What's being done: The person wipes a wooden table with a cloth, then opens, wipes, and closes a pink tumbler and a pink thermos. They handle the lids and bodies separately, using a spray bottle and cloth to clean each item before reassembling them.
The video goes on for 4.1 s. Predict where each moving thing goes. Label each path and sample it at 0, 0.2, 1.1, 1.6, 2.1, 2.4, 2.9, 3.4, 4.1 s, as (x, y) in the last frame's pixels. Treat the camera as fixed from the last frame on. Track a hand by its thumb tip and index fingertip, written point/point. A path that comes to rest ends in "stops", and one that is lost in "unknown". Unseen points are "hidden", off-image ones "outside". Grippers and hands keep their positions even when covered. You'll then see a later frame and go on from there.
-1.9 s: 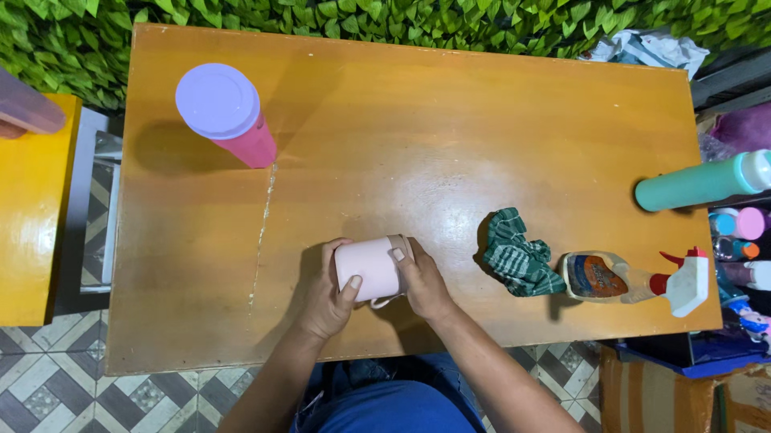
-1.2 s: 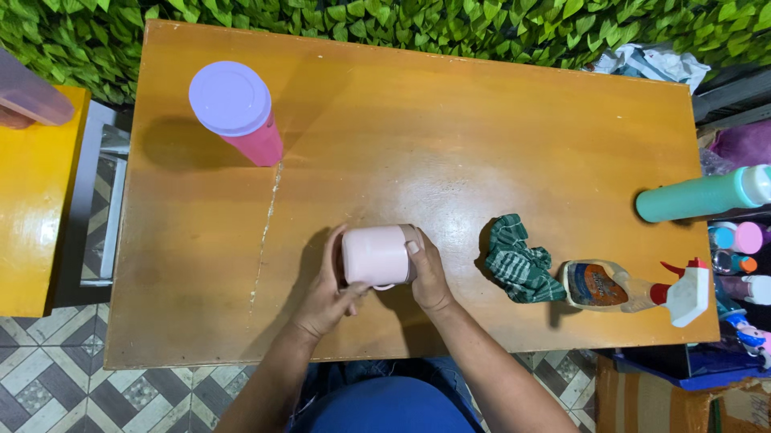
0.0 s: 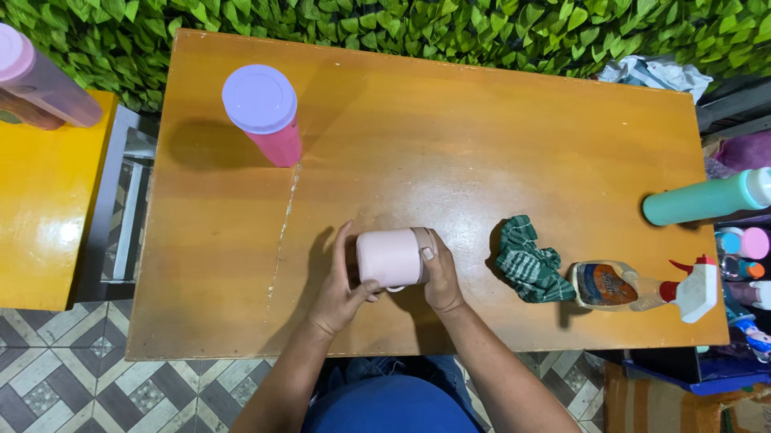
pale pink tumbler body: (388, 259) (385, 260) (379, 268) (377, 268) (376, 269) (376, 268) (377, 269) (378, 264) (370, 250)
pink lid with loop strap: (424, 254) (420, 254) (419, 260) (417, 263) (418, 261) (416, 260) (459, 198) (453, 181) (449, 176)
left hand: (379, 276)/(356, 231) (382, 283)/(358, 235) (365, 260)/(365, 260) (360, 259)/(365, 261) (357, 260)/(365, 266) (356, 259)/(367, 277) (357, 261)/(367, 273) (350, 258)/(365, 291) (349, 252)/(364, 247)
right hand: (425, 249)/(406, 235) (423, 248)/(405, 235) (412, 262)/(413, 241) (428, 243)/(409, 240) (426, 245)/(409, 239) (418, 245)/(406, 240) (436, 200)/(481, 184) (426, 189)/(475, 157) (442, 279)/(456, 255)

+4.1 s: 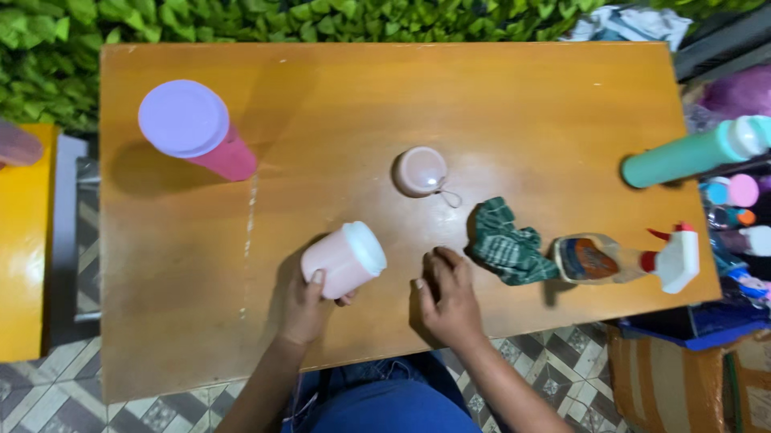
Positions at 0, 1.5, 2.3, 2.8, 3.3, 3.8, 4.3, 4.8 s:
pale pink tumbler body: (343, 260) (419, 260) (435, 253) (446, 261) (445, 272) (399, 276) (405, 280) (425, 268)
spray bottle with white and red trigger: (618, 261) (660, 256) (509, 309) (537, 297) (668, 264) (671, 251) stops
green checked cloth: (507, 247) (507, 247) (507, 247) (507, 247) (507, 247) (507, 247) (507, 247) (474, 274)
left hand: (319, 267)/(339, 257) (416, 280)/(404, 249) (421, 272)/(428, 251) (427, 276)/(438, 258) (404, 271)/(461, 257) (394, 295)/(386, 266) (389, 293)/(395, 273) (409, 278)/(410, 261)
right hand: (421, 280)/(433, 254) (653, 241)/(669, 210) (495, 320)/(482, 295) (514, 308)/(504, 291) (648, 253)/(661, 225) (657, 241)/(675, 218) (555, 313)/(572, 284) (498, 299)/(497, 260)

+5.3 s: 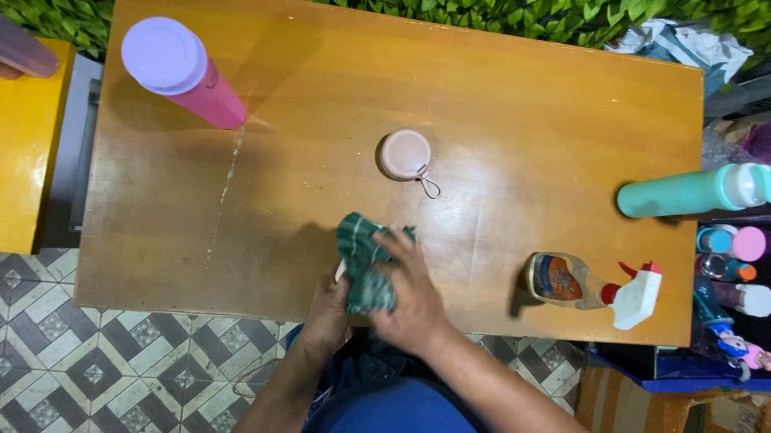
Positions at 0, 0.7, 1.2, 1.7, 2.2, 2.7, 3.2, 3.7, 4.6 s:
green checked cloth: (369, 261) (378, 255) (386, 256) (389, 237) (386, 256) (374, 279) (375, 249) (361, 264) (349, 260)
left hand: (348, 270)/(362, 254) (360, 272)/(330, 240) (323, 248)/(373, 246) (318, 251)/(365, 254) (322, 252)/(368, 275) (321, 256)/(349, 253) (318, 259)/(366, 265) (311, 255)/(351, 249) (312, 254)/(360, 259)
right hand: (365, 295)/(369, 261) (360, 283)/(397, 244) (357, 261)/(379, 228) (380, 244)/(396, 219) (369, 265)/(379, 237) (358, 306)/(377, 262) (373, 262)/(379, 232) (353, 289)/(370, 251) (339, 298)/(366, 258)

